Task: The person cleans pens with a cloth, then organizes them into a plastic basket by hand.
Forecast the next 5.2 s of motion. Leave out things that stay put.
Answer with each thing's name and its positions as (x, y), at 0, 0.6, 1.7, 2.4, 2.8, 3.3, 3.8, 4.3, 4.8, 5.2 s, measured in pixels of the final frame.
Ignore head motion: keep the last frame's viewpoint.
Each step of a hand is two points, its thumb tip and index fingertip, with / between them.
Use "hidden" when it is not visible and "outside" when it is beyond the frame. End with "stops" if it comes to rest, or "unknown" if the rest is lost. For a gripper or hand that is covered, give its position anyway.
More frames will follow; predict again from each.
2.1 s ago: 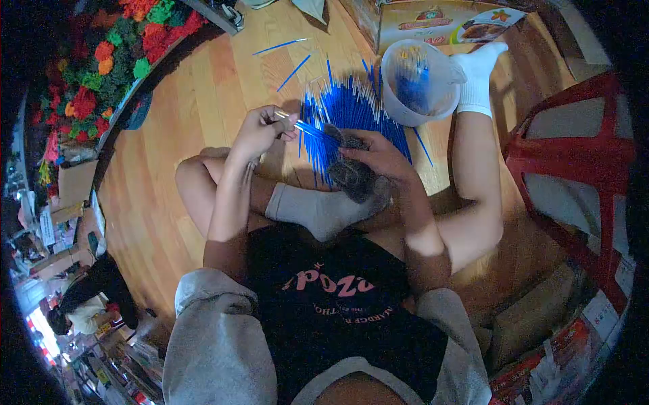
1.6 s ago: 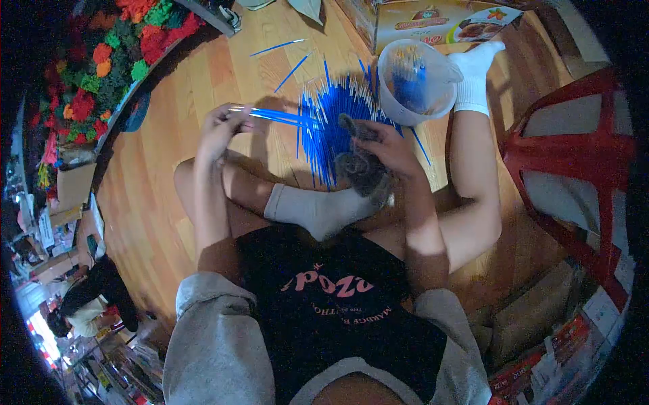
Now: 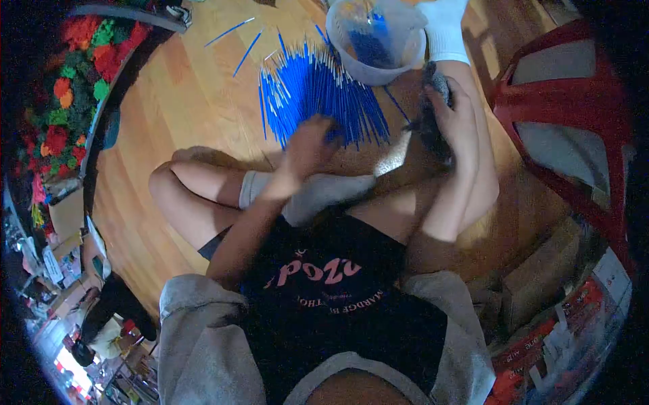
gray cloth: (431, 116) (427, 112) (354, 125) stops
left hand: (336, 136)/(334, 128) (340, 162)/(340, 156) (298, 138)/(306, 137) (303, 143)/(313, 143) (298, 140)/(312, 139) (300, 142)/(310, 147) (301, 140)/(311, 143) (292, 135)/(305, 139) (297, 139)/(303, 148) (299, 138)/(307, 145)
right hand: (425, 94)/(428, 83) (436, 83)/(459, 70) (362, 122)/(362, 123) (343, 128)/(344, 110) (346, 127)/(344, 107) (301, 150)/(307, 144) (328, 137)/(328, 113) (311, 147)/(313, 141) (315, 129)/(319, 114) (319, 126)/(320, 100)

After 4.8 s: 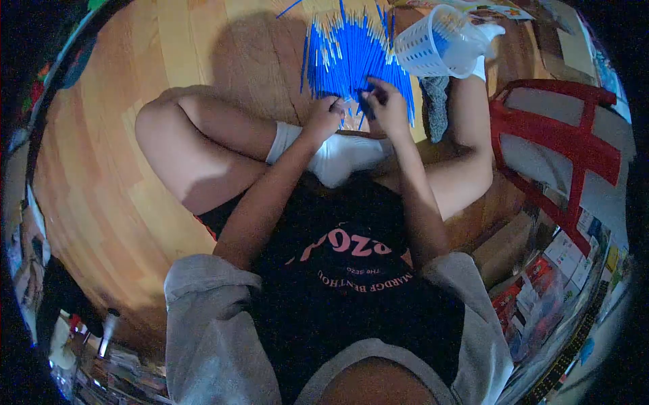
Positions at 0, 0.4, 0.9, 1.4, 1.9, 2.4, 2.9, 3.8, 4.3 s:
left hand: (343, 100)/(343, 111) (344, 100)/(346, 109) (342, 100)/(346, 103) (342, 101)/(346, 103) (339, 98)/(345, 102) (336, 96)/(341, 99) (335, 94)/(341, 95) (340, 98)/(347, 102) (347, 104)/(351, 108)
right hand: (365, 96)/(370, 83) (364, 94)/(373, 71) (362, 93)/(370, 79) (358, 92)/(369, 76) (345, 114)/(352, 92) (361, 104)/(372, 86) (350, 112)/(360, 91) (347, 112)/(350, 90) (355, 106)/(353, 100)

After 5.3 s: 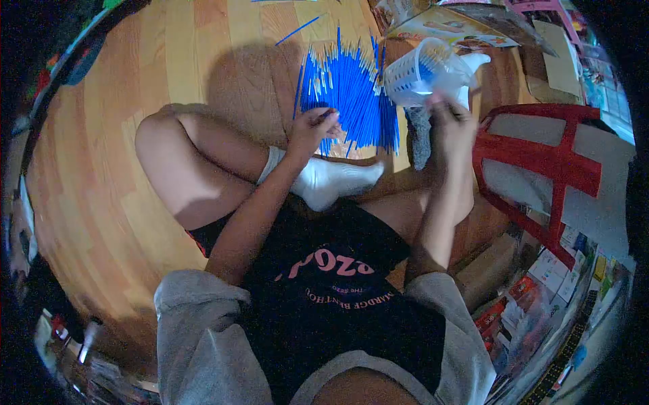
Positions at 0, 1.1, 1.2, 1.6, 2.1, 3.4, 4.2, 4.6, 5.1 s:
left hand: (337, 115)/(336, 113) (336, 113)/(338, 119) (336, 114)/(338, 119) (337, 114)/(336, 120) (328, 109)/(330, 115) (309, 109)/(311, 113) (304, 114)/(299, 107) (303, 114)/(295, 105) (321, 118)/(318, 111)
right hand: (433, 101)/(434, 94) (469, 69)/(469, 62) (469, 70)/(469, 63) (463, 71)/(464, 61) (460, 67)/(464, 64) (427, 84)/(427, 78) (350, 106)/(357, 98) (332, 115)/(345, 99) (327, 125)/(333, 108)

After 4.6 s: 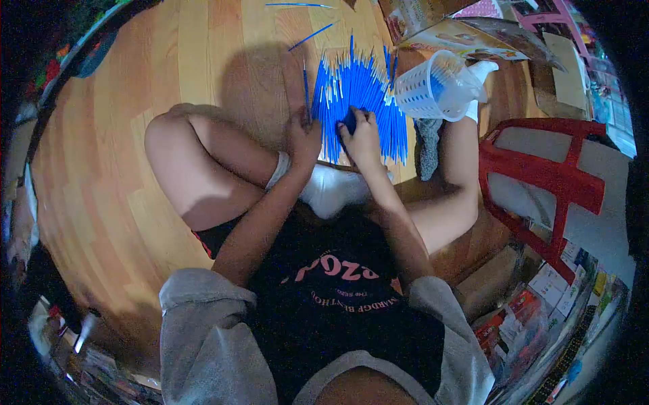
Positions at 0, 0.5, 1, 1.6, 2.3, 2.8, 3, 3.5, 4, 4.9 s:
pair of thin blue pens: hidden hidden hidden hidden (377, 70) (358, 59) (357, 59) (356, 58) (353, 57) (346, 55)
left hand: (313, 121)/(306, 112) (331, 127)/(329, 119) (327, 122)/(320, 116) (324, 122)/(324, 126) (324, 126)/(320, 126) (326, 132)/(317, 125) stops
right hand: (343, 124)/(356, 108) (337, 134)/(344, 117) (332, 137)/(336, 126) (337, 138)/(337, 133) (356, 71)/(363, 68) (341, 62)/(343, 58) (339, 62)/(339, 60) (339, 61)/(340, 58) (337, 60)/(338, 57) (332, 59)/(333, 58)

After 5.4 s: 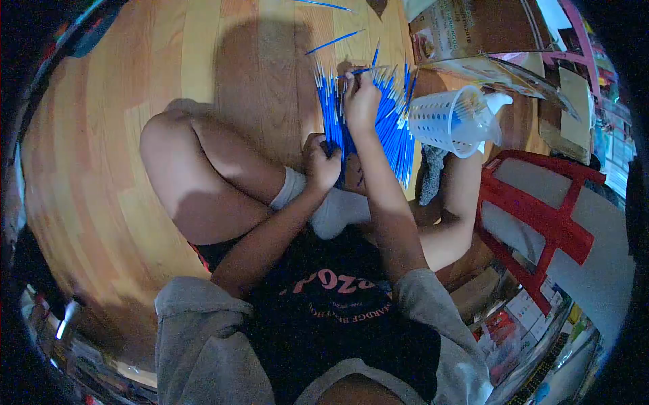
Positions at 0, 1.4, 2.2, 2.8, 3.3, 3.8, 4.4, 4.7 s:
pair of thin blue pens: (363, 70) (359, 70) (362, 68) (361, 64) (357, 61) (362, 76) (366, 85) (337, 69)
right hand: (351, 73)/(353, 74) (347, 75)/(350, 77) (356, 68)/(353, 64) (353, 69)/(350, 65) (346, 71)/(349, 70) (351, 78)/(350, 77) (349, 82)/(351, 79) (320, 68)/(318, 63)

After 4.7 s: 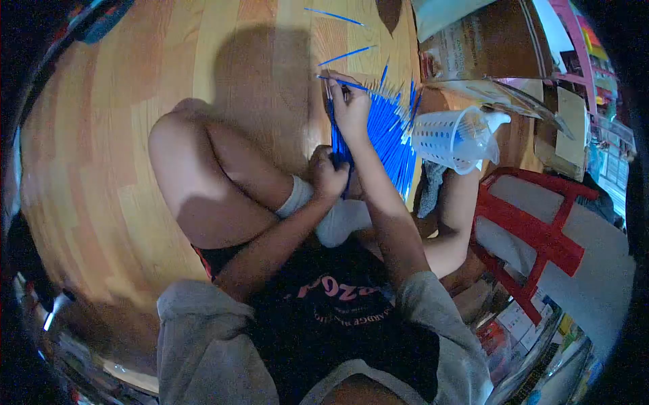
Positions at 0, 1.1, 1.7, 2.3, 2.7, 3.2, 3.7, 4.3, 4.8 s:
gray cloth: (430, 186) (430, 186) (430, 186) (430, 186) (430, 186) (436, 172) (422, 177) (389, 171) (392, 174)
large bundle of blue pens: (338, 137) (347, 133) (351, 133) (341, 130) (353, 135) (352, 139) (346, 132) (356, 131) (357, 133)
pair of thin blue pens: (351, 84) (332, 43) (373, 23) hidden hidden hidden hidden hidden hidden
left hand: (344, 162)/(334, 152) (365, 176)/(348, 153) (361, 174)/(344, 152) (335, 154)/(329, 145) (357, 163)/(349, 160) (353, 157)/(335, 146) (349, 159)/(341, 150) (363, 161)/(355, 149) (367, 161)/(370, 161)
right hand: (335, 81)/(333, 76) (316, 44)/(315, 41) (358, 23)/(358, 25) (380, 150)/(382, 153) (344, 185)/(350, 172) (441, 189)/(459, 185) (427, 182)/(431, 184) (403, 174)/(404, 165) (417, 170)/(406, 165)

